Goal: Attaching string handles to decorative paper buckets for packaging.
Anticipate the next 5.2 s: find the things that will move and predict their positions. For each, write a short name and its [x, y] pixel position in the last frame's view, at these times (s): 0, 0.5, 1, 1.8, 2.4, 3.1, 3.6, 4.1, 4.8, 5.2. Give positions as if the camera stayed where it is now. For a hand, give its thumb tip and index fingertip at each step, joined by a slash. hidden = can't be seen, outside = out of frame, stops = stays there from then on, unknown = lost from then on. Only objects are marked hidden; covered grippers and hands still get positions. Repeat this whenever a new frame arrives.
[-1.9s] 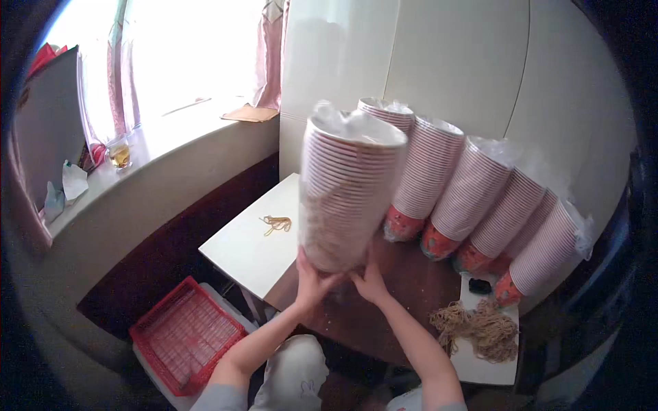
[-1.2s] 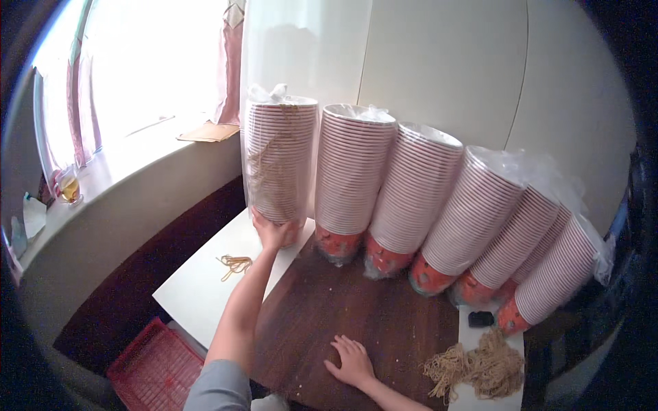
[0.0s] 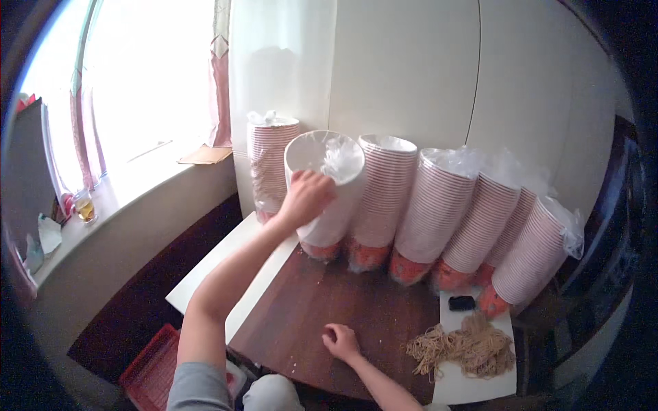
tall stack of orange paper buckets: [325, 197] [345, 291] [338, 313] [336, 320] [349, 322] [344, 325] [344, 325] [344, 325] [341, 336] [324, 347]
clear plastic bag: [327, 189] [345, 292] [340, 322] [338, 331] [354, 333] [343, 352] [349, 347] [349, 347] [342, 335] [325, 344]
left hand: [330, 194]/[329, 189] [329, 367]/[334, 362] [317, 397]/[319, 393] outside outside [284, 398]/[284, 400] [263, 370]/[266, 361] [309, 281]/[307, 279] [291, 258]/[282, 261] [226, 338]/[226, 333]
right hand: [324, 335]/[328, 327] [346, 360]/[376, 337] outside/[341, 410] [334, 394]/[326, 397] outside outside [405, 400]/[415, 382] [392, 393]/[418, 370] [363, 394]/[394, 363] [319, 357]/[352, 325]

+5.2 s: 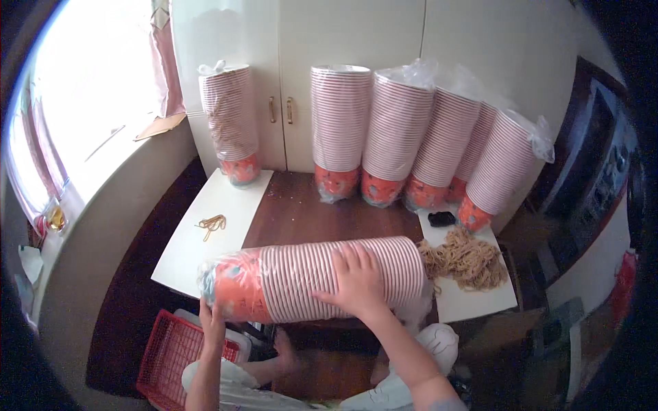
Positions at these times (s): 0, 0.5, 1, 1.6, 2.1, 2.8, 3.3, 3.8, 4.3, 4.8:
tall stack of orange paper buckets: [317, 279] [300, 266] [276, 262] [277, 258] [274, 261] [271, 261] [278, 259] [269, 265] [250, 267] [282, 200]
clear plastic bag: [317, 279] [294, 269] [259, 280] [255, 283] [249, 291] [240, 305] [232, 319] [218, 348] [154, 367] [269, 100]
left hand: [218, 300]/[217, 294] [222, 332]/[227, 329] [233, 346]/[241, 350] [230, 346]/[240, 351] [240, 349]/[248, 352] [244, 358]/[240, 356] [226, 373]/[224, 360] [214, 364]/[211, 349] [171, 332]/[165, 304] [252, 137]/[245, 119]
right hand: [315, 292]/[340, 250] [251, 293]/[260, 259] [260, 277]/[260, 255] [246, 343]/[235, 317] [250, 289]/[245, 263] [253, 290]/[246, 263] [240, 307]/[232, 300] [224, 344]/[218, 336] [165, 359]/[157, 349] [298, 85]/[294, 85]

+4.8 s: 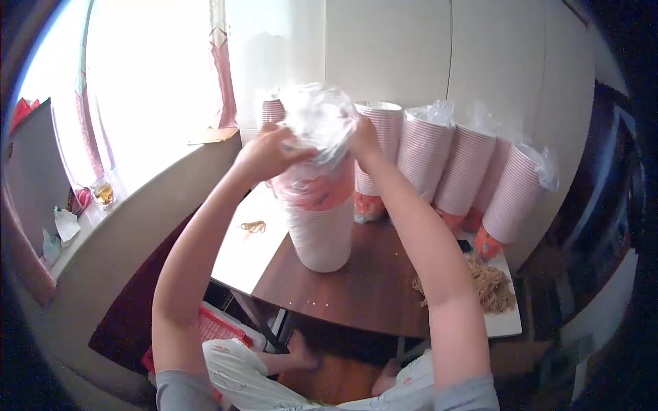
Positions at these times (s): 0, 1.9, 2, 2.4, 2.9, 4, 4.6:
tall stack of orange paper buckets: [319, 206] [277, 230] [277, 230] [312, 212] [279, 206] [291, 208] [293, 211]
clear plastic bag: [319, 128] [104, 115] [80, 204] [167, 348] [192, 360] [183, 349] [183, 349]
orange Halloween paper bucket: hidden [280, 173] [280, 173] [318, 160] [272, 157] [287, 158] [288, 159]
left hand: [302, 154]/[298, 139] [95, 137]/[88, 123] [101, 203]/[93, 190] [173, 350]/[161, 344] [205, 387]/[194, 383] [253, 282]/[259, 289] [252, 286]/[259, 286]
right hand: [339, 118]/[336, 118] [208, 108]/[193, 54] [284, 142]/[278, 94] [334, 164]/[355, 128] [281, 159]/[297, 124] [288, 181]/[319, 145] [349, 338]/[345, 317]

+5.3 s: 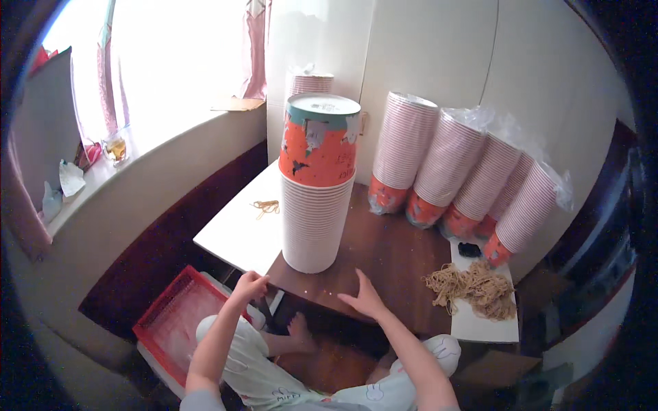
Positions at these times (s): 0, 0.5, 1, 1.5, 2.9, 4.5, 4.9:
tall stack of orange paper buckets: [317, 193] [284, 193] [267, 186] [265, 194] [268, 186] stops
bagged stack of orange paper buckets: [444, 170] [444, 170] [444, 170] [444, 170] [444, 170] [436, 159] [430, 161]
orange Halloween paper bucket: [320, 140] [284, 141] [263, 137] [254, 112] [362, 208] [325, 221] [325, 221]
orange Halloween paper bucket: hidden hidden hidden [272, 159] [373, 240] stops
left hand: [265, 276]/[260, 279] [263, 249]/[240, 223] [255, 132]/[239, 99] [258, 87]/[247, 80] [346, 201]/[334, 197] [312, 269]/[304, 256] [312, 268]/[305, 255]
right hand: [337, 294]/[356, 268] [301, 269]/[321, 244] [283, 272]/[298, 246] [286, 268]/[297, 247] [387, 233]/[382, 227] [415, 208]/[438, 201] [414, 210]/[428, 200]

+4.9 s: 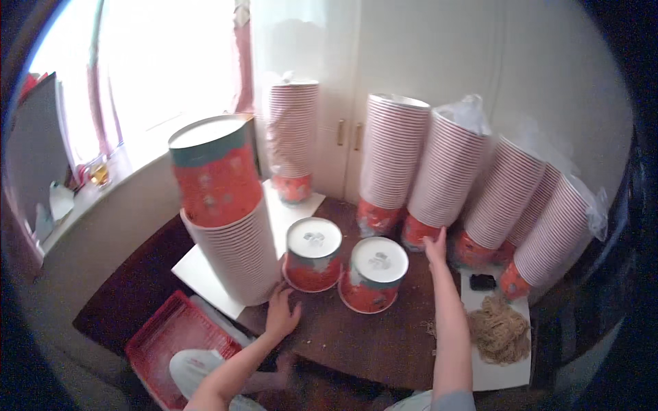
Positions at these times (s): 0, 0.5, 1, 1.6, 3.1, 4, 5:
tall stack of orange paper buckets: [226, 218] [226, 218] [231, 223] [228, 220] [238, 240] stops
orange Halloween paper bucket: [313, 254] [313, 254] [315, 245] [315, 215] [301, 227] stops
orange Halloween paper bucket: [373, 274] [377, 275] [351, 249] stops
orange Halloween paper bucket: [214, 171] [214, 171] [215, 172] [210, 168] [411, 129] [407, 249] [418, 264]
orange Halloween paper bucket: hidden hidden hidden hidden [397, 222] [444, 262] [447, 262]
orange Halloween paper bucket: hidden hidden hidden hidden [213, 171] [213, 171] [230, 174]
left hand: [300, 305]/[292, 290] [235, 175]/[198, 124] [221, 181]/[207, 139] [219, 172]/[206, 145] [349, 133]/[325, 101] [392, 249]/[387, 242] [231, 183]/[211, 154]
right hand: [426, 237]/[443, 224] [379, 287]/[407, 257] [327, 264]/[317, 245] [315, 230]/[310, 210] [428, 201]/[412, 178] [455, 282]/[456, 276] [446, 263]/[460, 256]

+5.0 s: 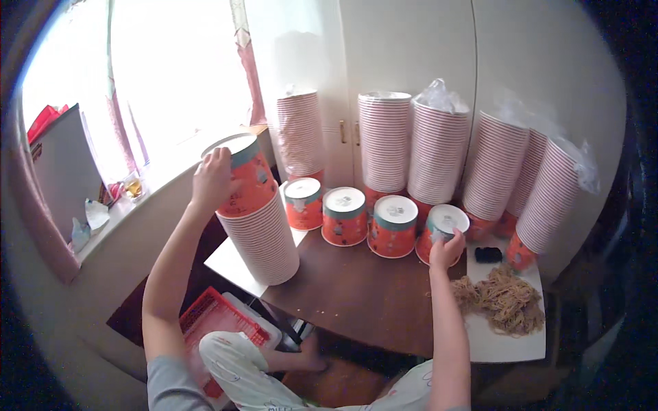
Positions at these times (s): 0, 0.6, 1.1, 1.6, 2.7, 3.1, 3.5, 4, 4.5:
orange Halloween paper bucket: [243, 175] [221, 105] [343, 170] [363, 171] [312, 175] stops
orange Halloween paper bucket: hidden [231, 169] [355, 230] [375, 214] [366, 185] [365, 187] [360, 188] stops
orange Halloween paper bucket: hidden [234, 176] [234, 176] [234, 176] [234, 176] [234, 176] [240, 181] [227, 149] [246, 85]
left hand: [243, 180]/[225, 159] [214, 111]/[195, 96] [318, 181]/[298, 161] [345, 177]/[327, 164] [313, 167]/[310, 157] [298, 165]/[291, 139] [241, 172]/[230, 162] [227, 136]/[216, 131] [245, 95]/[232, 81]
right hand: [443, 237]/[455, 229] [360, 245]/[370, 229] [372, 222]/[370, 208] [393, 213]/[390, 209] [380, 214]/[380, 209] [379, 214]/[374, 212] [378, 227]/[374, 224] [351, 235]/[346, 232] [264, 194]/[261, 194]

